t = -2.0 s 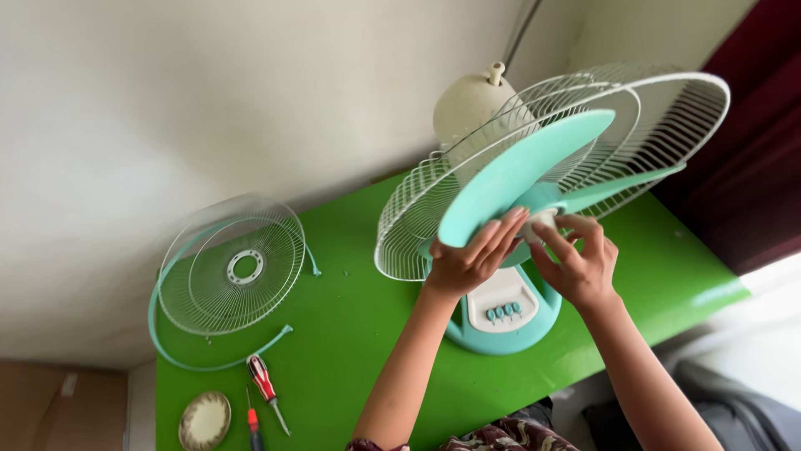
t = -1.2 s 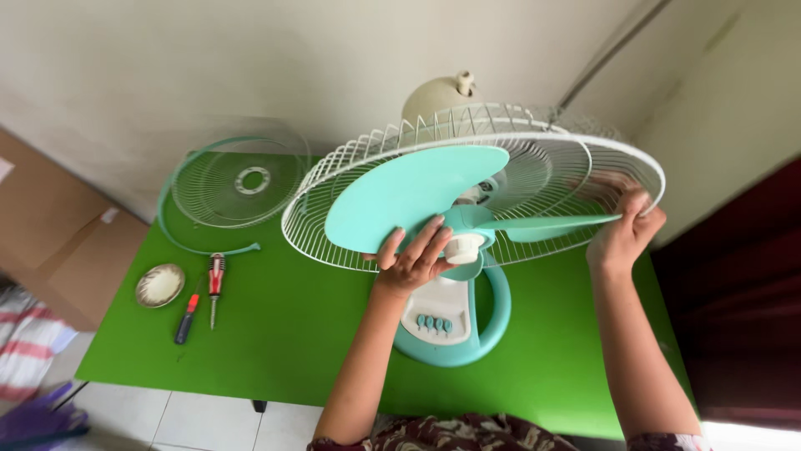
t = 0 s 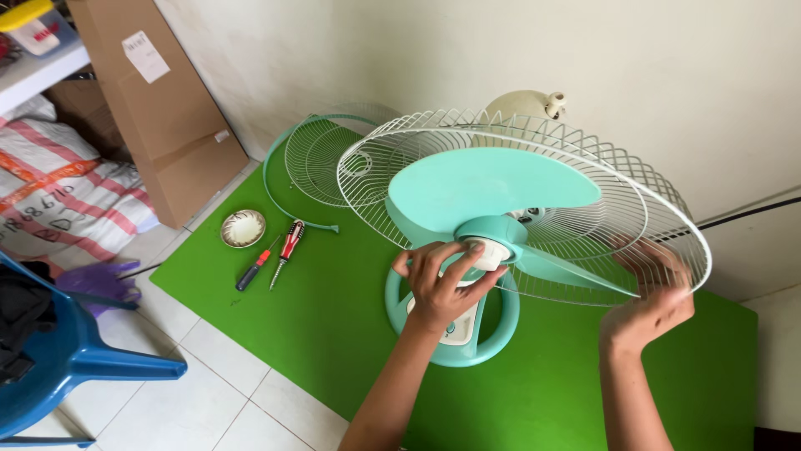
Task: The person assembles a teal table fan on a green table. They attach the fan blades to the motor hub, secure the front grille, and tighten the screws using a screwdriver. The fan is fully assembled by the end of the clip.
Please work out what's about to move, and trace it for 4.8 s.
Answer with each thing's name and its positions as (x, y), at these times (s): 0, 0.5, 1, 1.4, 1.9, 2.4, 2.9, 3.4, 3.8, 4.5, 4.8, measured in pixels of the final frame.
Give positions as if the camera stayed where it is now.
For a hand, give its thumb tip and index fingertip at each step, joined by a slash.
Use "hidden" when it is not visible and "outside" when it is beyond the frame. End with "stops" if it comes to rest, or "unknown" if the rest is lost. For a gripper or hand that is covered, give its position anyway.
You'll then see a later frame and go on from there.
teal table fan with white rear guard: (503, 225) (511, 225) (510, 226) (504, 223) (488, 221) (482, 212) (481, 216) (490, 217) (486, 216) (466, 218) (465, 226)
teal three-blade propeller: (493, 233) (462, 195) (456, 199) (444, 213) (373, 228) (126, 216) (191, 211) (199, 188) (73, 107) outside (5, 5)
white blade lock nut: (486, 254) (481, 245) (478, 245) (471, 247) (438, 242) (438, 242) (431, 241) (425, 238) (430, 231) (396, 215) (396, 225)
left hand: (501, 265)/(479, 247) (482, 250)/(481, 275) (502, 272)/(488, 255) (503, 272)/(504, 257) (468, 276)/(443, 255) (450, 250)/(460, 221) (437, 240)/(459, 216) (442, 239)/(471, 221) (447, 240)/(468, 222) (450, 247)/(470, 232) (446, 248)/(466, 239)
right hand: (680, 284)/(644, 252) (673, 295)/(650, 259) (678, 294)/(652, 258) (671, 287)/(649, 256) (651, 280)/(638, 248) (502, 272)/(513, 253) (449, 277)/(446, 262) (474, 263)/(480, 237) (476, 258)/(515, 260) (474, 269)/(507, 270) (471, 274)/(492, 272)

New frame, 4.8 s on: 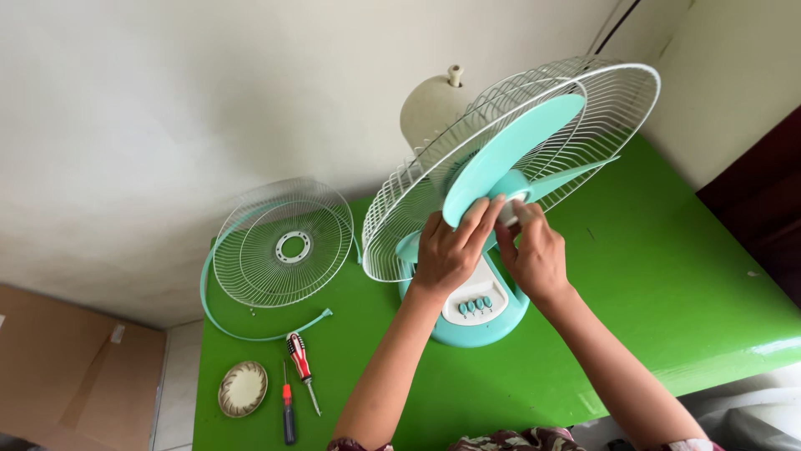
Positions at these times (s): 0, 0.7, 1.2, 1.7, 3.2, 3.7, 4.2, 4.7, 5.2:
teal table fan with white rear guard: (494, 185) (509, 185) (514, 191) (496, 196) (518, 207) (505, 147) (529, 152) (528, 150) (499, 143)
teal three-blade propeller: (507, 192) (515, 179) (523, 181) (504, 190) (493, 168) stops
white blade lock nut: (512, 210) (524, 201) (530, 204) (514, 212) (494, 186) stops
left hand: (482, 219)/(497, 196) (486, 214)/(504, 184) (494, 215)/(512, 187) (467, 227)/(459, 203) (441, 299)/(405, 301) (388, 231)/(394, 213) (384, 216)/(400, 222) (370, 198)/(376, 194) (345, 187)/(353, 178)
right hand: (501, 224)/(518, 205) (503, 210)/(532, 194) (513, 224)/(529, 213) (499, 218)/(533, 201) (630, 153)/(656, 128) (641, 80)/(633, 78) (673, 120)/(699, 100) (673, 150)/(709, 125) (648, 148)/(679, 114)

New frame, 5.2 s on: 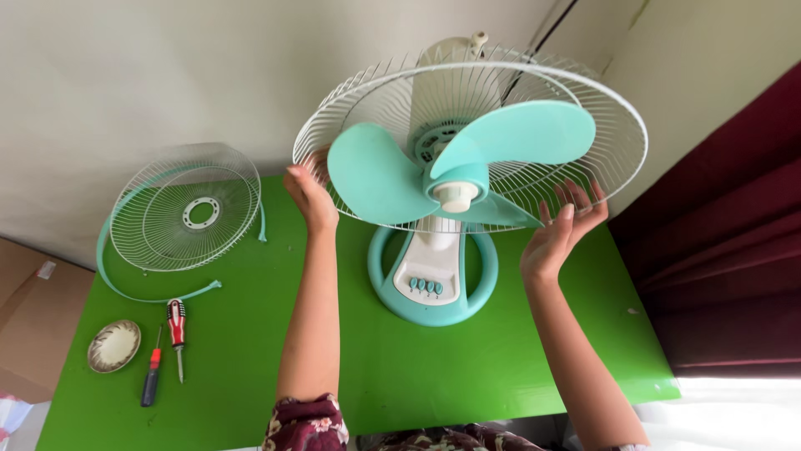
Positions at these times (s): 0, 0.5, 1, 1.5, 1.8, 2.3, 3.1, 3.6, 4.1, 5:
teal table fan with white rear guard: (453, 169) (446, 169) (485, 318) stops
round cream patterned grille cap: (114, 346) (114, 346) (114, 346) (114, 346) (114, 346) (114, 346) (114, 346) (114, 346) (114, 346) outside
left hand: (292, 170)/(305, 163) (299, 219)/(309, 187) (346, 324)/(330, 291) outside outside outside outside outside outside outside
right hand: (566, 206)/(597, 184) (558, 208)/(577, 191) (515, 298)/(537, 282) outside/(405, 447) outside outside outside outside outside/(11, 445) outside

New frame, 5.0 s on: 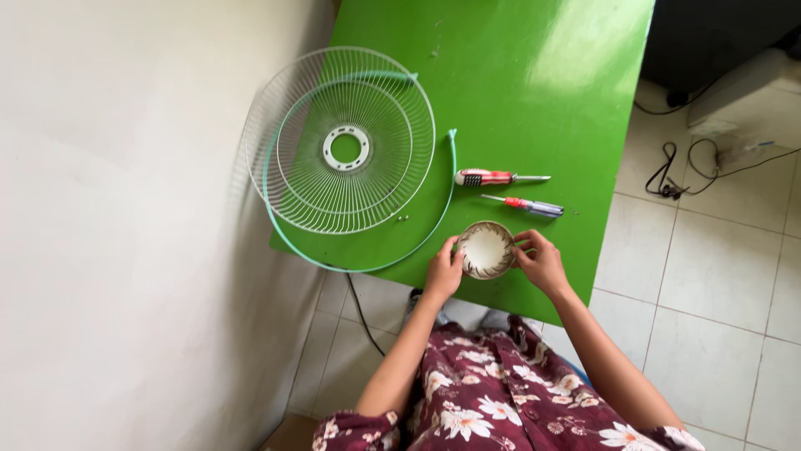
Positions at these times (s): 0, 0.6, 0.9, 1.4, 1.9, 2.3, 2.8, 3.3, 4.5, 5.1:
round cream patterned grille cap: (484, 249) (623, 197) (716, 154) (748, 35) outside outside outside outside stops
left hand: (462, 250)/(460, 238) (599, 200)/(593, 187) (689, 160)/(682, 146) (713, 42)/(706, 31) outside outside outside outside/(599, 8) (651, 206)/(618, 206) (498, 231)/(480, 223)
right hand: (514, 249)/(516, 240) (668, 189)/(657, 183) (772, 148)/(757, 143) outside/(799, 16) outside outside outside outside (622, 133)/(602, 118) (525, 150)/(516, 132)

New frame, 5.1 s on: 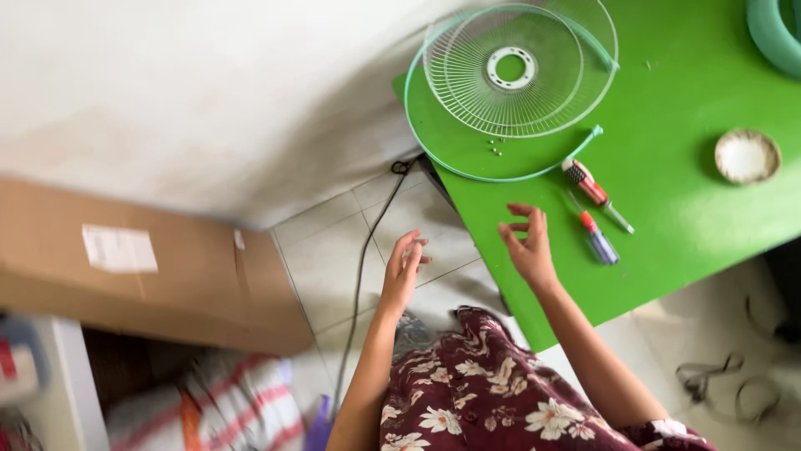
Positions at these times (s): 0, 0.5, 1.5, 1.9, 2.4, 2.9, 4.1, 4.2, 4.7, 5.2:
white wire front grille: (511, 68) (511, 68) (471, 31) (506, 81) (586, 228) (648, 328) (768, 348) (783, 338) outside outside
left hand: (415, 250)/(418, 235) (405, 185)/(412, 176) (391, 53)/(396, 42) (410, 49)/(426, 45) (500, 147)/(518, 149) (552, 255)/(562, 246) (653, 320)/(652, 303) (670, 312)/(667, 294) (739, 225)/(734, 213) (742, 185)/(726, 177)
right hand: (501, 227)/(511, 209) (486, 207)/(504, 196) (480, 116)/(498, 113) (512, 171)/(531, 177) (610, 350)/(612, 339) outside outside outside outside outside

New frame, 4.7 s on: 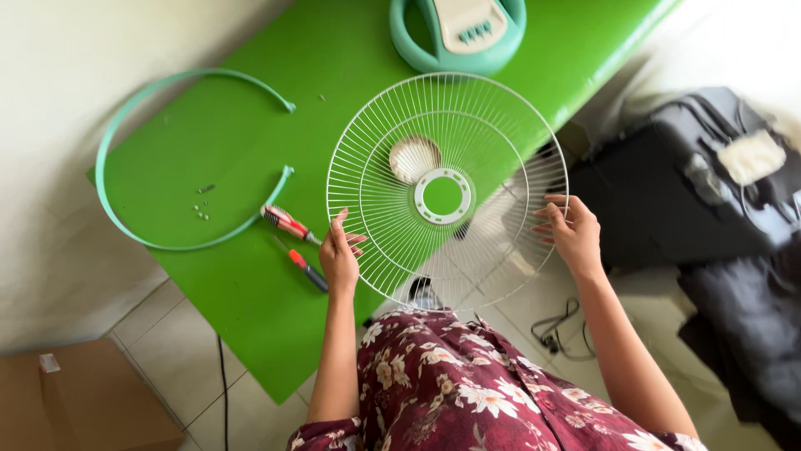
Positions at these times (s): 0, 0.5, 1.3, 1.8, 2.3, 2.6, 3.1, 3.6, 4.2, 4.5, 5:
white wire front grille: (442, 195) (433, 148) (412, 152) (417, 141) (410, 134) (406, 135) (415, 150) (413, 149) (412, 146) (418, 147) (417, 156)
left hand: (335, 223)/(346, 209) (342, 182)/(345, 176) (359, 221)/(342, 214) (347, 187)/(336, 179) (350, 188)/(340, 185) (352, 191)/(337, 186) (437, 171)/(421, 148) (443, 172)/(420, 154) (444, 168)/(419, 151) (446, 169)/(424, 146) (448, 172)/(425, 153)
right hand: (551, 206)/(547, 198) (525, 115)/(514, 110) (489, 117)/(481, 113) (502, 107)/(490, 94) (493, 95)/(482, 84) (489, 94)/(478, 85) (487, 99)/(484, 91) (480, 94)/(476, 99) (449, 67)/(448, 73) (463, 75)/(466, 68) (480, 97)/(477, 102)

